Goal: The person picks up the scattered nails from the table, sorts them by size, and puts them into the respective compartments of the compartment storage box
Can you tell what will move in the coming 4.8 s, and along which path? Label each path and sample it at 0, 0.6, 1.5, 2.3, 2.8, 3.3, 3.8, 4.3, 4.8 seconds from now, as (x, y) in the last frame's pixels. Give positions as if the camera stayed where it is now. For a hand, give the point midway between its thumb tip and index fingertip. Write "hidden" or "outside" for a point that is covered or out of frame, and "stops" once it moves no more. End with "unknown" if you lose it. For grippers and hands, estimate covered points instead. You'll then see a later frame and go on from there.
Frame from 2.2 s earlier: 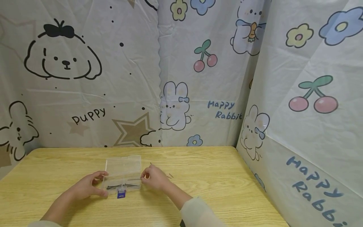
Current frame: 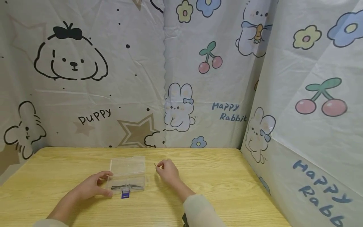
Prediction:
small dark nail: (155, 165) (155, 165) (155, 164) (154, 166) (154, 167) (152, 170) (147, 171) (136, 173) (124, 175)
right hand: (157, 166) (156, 164) (157, 165) (158, 167) (157, 166) (155, 169) (149, 171) (141, 173) (129, 175)

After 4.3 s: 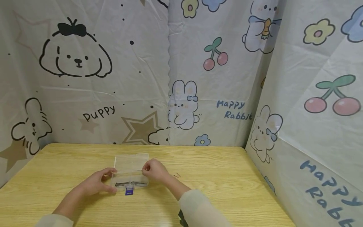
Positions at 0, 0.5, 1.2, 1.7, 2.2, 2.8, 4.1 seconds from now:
small dark nail: (140, 170) (128, 172) (123, 174) (123, 174) hidden hidden hidden
right hand: (144, 170) (133, 172) (128, 174) (128, 173) (132, 171) (142, 170) (174, 169)

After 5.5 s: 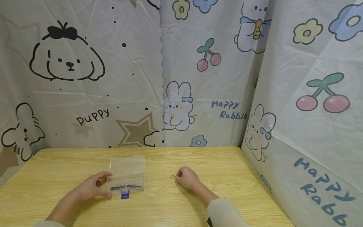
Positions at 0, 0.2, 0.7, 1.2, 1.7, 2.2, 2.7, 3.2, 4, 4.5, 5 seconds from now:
small dark nail: (174, 176) (173, 176) (173, 174) (164, 174) (155, 174) (144, 174) (133, 176) (124, 177) (121, 177) hidden hidden
right hand: (177, 177) (178, 177) (176, 175) (167, 175) (159, 175) (149, 175) (139, 176) (130, 178) (127, 178) (127, 174) (133, 173)

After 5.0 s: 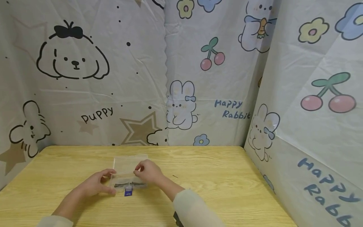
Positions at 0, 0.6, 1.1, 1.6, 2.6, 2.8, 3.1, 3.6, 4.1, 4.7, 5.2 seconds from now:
small dark nail: (175, 176) hidden hidden hidden (175, 176) (174, 177) (172, 177) (164, 174) (154, 171) (138, 173) (129, 174)
right hand: (136, 171) (150, 170) (161, 171) (173, 172) (177, 176) (177, 176) (175, 177) (167, 174) (157, 171) (143, 173) (135, 175)

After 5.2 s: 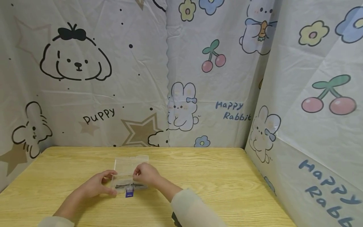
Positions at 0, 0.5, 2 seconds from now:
right hand: (136, 176) (130, 176) (129, 173)

